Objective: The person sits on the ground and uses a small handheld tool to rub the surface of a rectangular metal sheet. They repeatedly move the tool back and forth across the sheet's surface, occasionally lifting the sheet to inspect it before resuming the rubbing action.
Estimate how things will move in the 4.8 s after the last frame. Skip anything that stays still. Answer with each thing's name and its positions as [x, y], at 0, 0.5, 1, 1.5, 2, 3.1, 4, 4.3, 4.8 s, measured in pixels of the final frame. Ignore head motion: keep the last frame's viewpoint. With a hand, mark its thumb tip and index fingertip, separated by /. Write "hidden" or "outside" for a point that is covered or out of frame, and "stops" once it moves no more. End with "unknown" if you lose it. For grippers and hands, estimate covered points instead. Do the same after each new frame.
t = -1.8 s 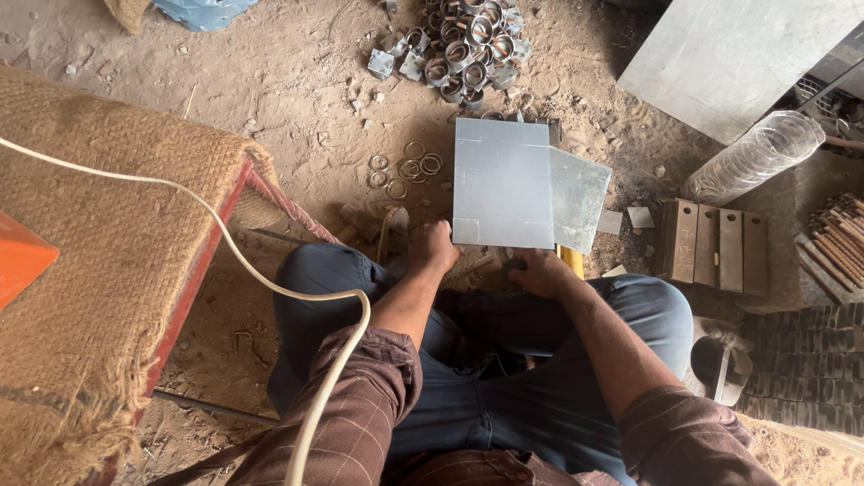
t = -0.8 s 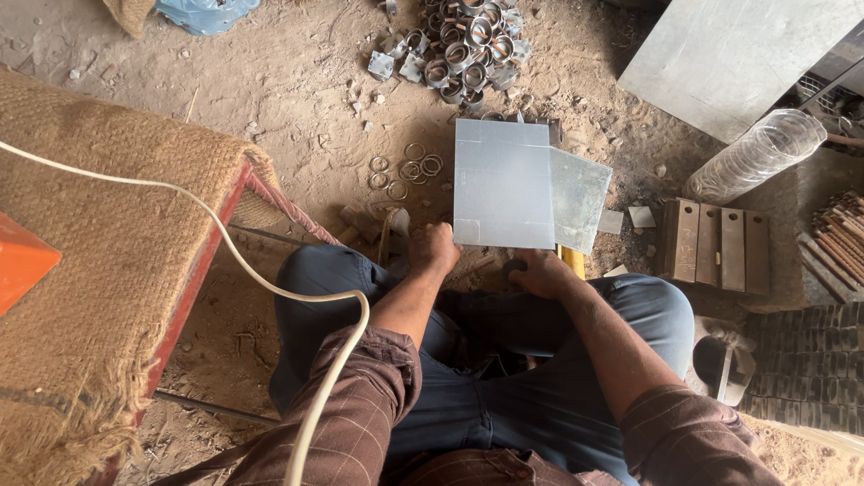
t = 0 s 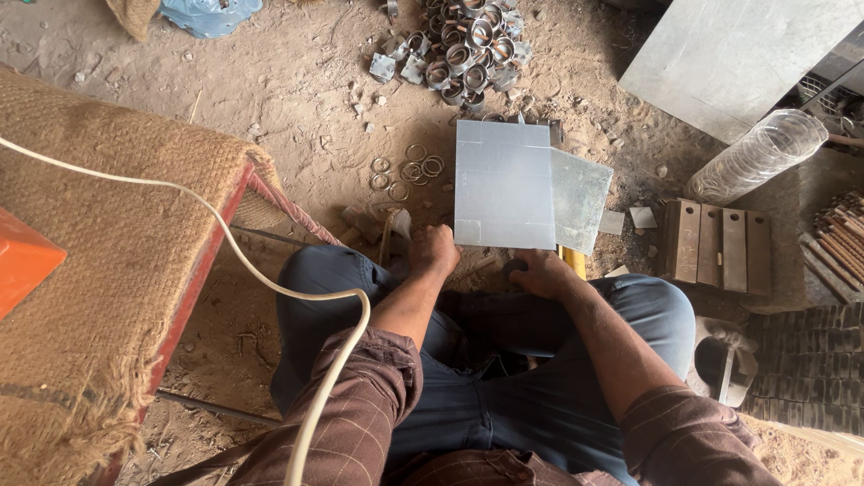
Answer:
small dark disc-shaped hand tool: [516, 270] [515, 270] [515, 263] [514, 259] [515, 235] [497, 234] [498, 234] [496, 215] [493, 220]
left hand: [460, 249]/[448, 246] [441, 247]/[441, 251] [463, 225]/[452, 236] [476, 227]/[473, 232] [477, 227]/[479, 232] stops
right hand: [513, 277]/[516, 264] [513, 277]/[515, 265] [512, 268]/[514, 253] [510, 266]/[512, 247] [510, 239]/[518, 232] [492, 229]/[503, 233] [489, 230]/[501, 235] [491, 210]/[502, 217] [489, 216]/[499, 222]

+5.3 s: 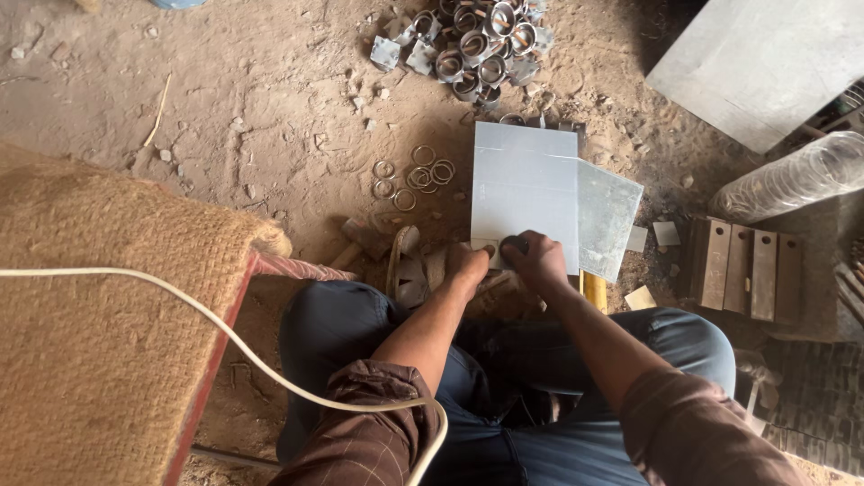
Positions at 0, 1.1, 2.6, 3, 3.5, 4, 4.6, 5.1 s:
small dark disc-shaped hand tool: [513, 250] [518, 235] [505, 289] [509, 225] [491, 230] stops
right hand: [506, 247]/[518, 244] [509, 235]/[517, 240] [496, 287]/[505, 275] [504, 227]/[506, 222] [487, 231]/[493, 228] stops

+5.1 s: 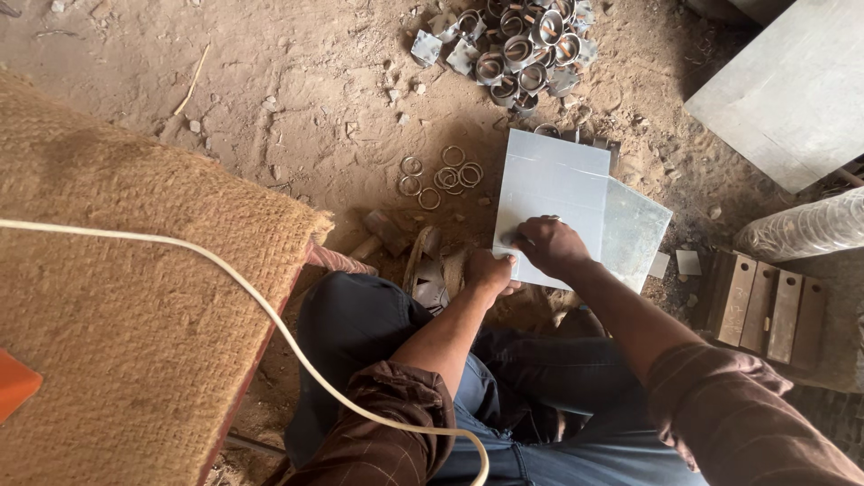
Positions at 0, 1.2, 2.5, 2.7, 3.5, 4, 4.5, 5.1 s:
smooth metal sheet with scribed lines: [552, 211] [554, 212] [551, 212] [551, 212] [553, 212] [551, 212] [546, 210] [566, 225]
small dark disc-shaped hand tool: [517, 239] [494, 237] [521, 237] [523, 239] [492, 236] [487, 237] [579, 272] [554, 316]
right hand: [513, 241]/[517, 239] [497, 238]/[499, 236] [520, 243]/[525, 235] [520, 244]/[517, 238] [491, 241]/[483, 233] [492, 241]/[484, 229] [574, 275]/[573, 255] [577, 271]/[550, 280]

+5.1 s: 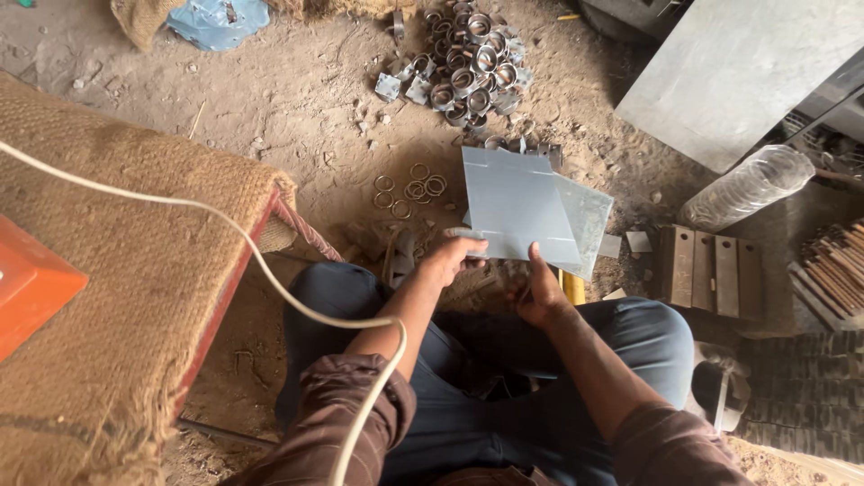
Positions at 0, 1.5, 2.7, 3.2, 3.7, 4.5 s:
smooth metal sheet with scribed lines: [518, 207] [587, 162] [586, 161] [571, 163] stops
small square metal template: [474, 248] [415, 235] [422, 237] stops
small dark disc-shaped hand tool: [521, 288] [567, 288] [564, 284] stops
left hand: [487, 243]/[483, 242] [434, 228]/[436, 231] [438, 236]/[436, 235] stops
right hand: [534, 244]/[514, 257] [596, 253]/[575, 243] [589, 250]/[571, 242] [577, 248]/[569, 265] [571, 251]/[568, 252] [578, 249]/[566, 248]

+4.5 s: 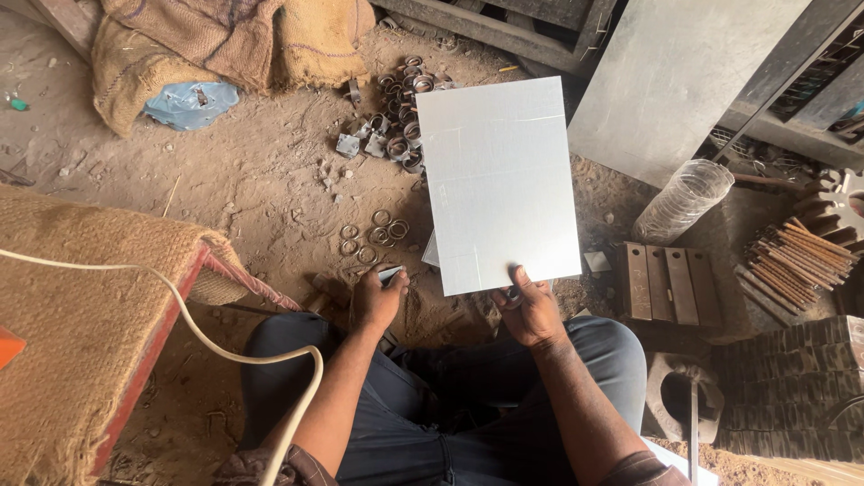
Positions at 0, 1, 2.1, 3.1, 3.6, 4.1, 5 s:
smooth metal sheet with scribed lines: [498, 186] [513, 182] [500, 186] [533, 180] outside outside outside
small square metal template: [390, 273] [393, 273] [392, 273] [392, 275] [401, 272] [402, 284] [404, 289]
small dark disc-shaped hand tool: [512, 296] [515, 298] [509, 298] [545, 297] hidden hidden hidden
left hand: [402, 273]/[403, 271] [405, 273]/[406, 270] [406, 272]/[406, 270] [404, 274]/[404, 269] [417, 271]/[419, 267] [417, 283]/[418, 278] [417, 288]/[419, 284]
right hand: [522, 267]/[512, 267] [525, 270]/[516, 260] [518, 269]/[509, 265] [557, 267]/[547, 259] outside outside outside

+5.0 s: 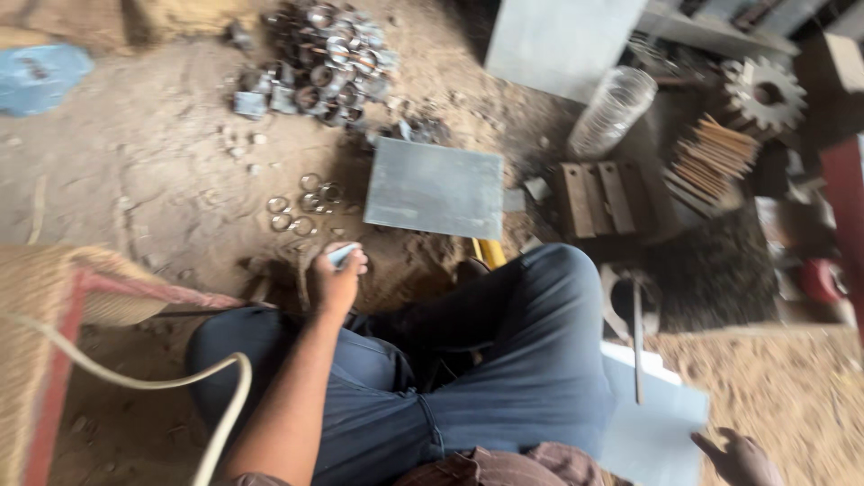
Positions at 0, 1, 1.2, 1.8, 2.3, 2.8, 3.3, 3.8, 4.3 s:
mottled galvanized metal sheet: [435, 188] [430, 193] [434, 198] [429, 199] [425, 199] [425, 201] [413, 204] [410, 214] [415, 215]
small square metal template: [343, 255] [348, 249] [358, 235] [361, 236] [352, 244] [354, 249] [340, 256] [344, 267] [354, 256]
left hand: [357, 252]/[358, 247] [366, 246]/[355, 238] [372, 233]/[362, 227] [365, 235]/[360, 239] [364, 243]/[364, 246] [368, 249]/[368, 249] [354, 251]/[358, 257] [364, 272]/[363, 271] [352, 250]/[350, 254]
right hand: [683, 426]/[715, 420] [459, 207]/[482, 180] [462, 215]/[491, 189] [464, 215]/[487, 194] [458, 219]/[476, 196] [457, 218]/[474, 191] [453, 218]/[462, 196] [446, 238]/[448, 216] [439, 275]/[438, 266]

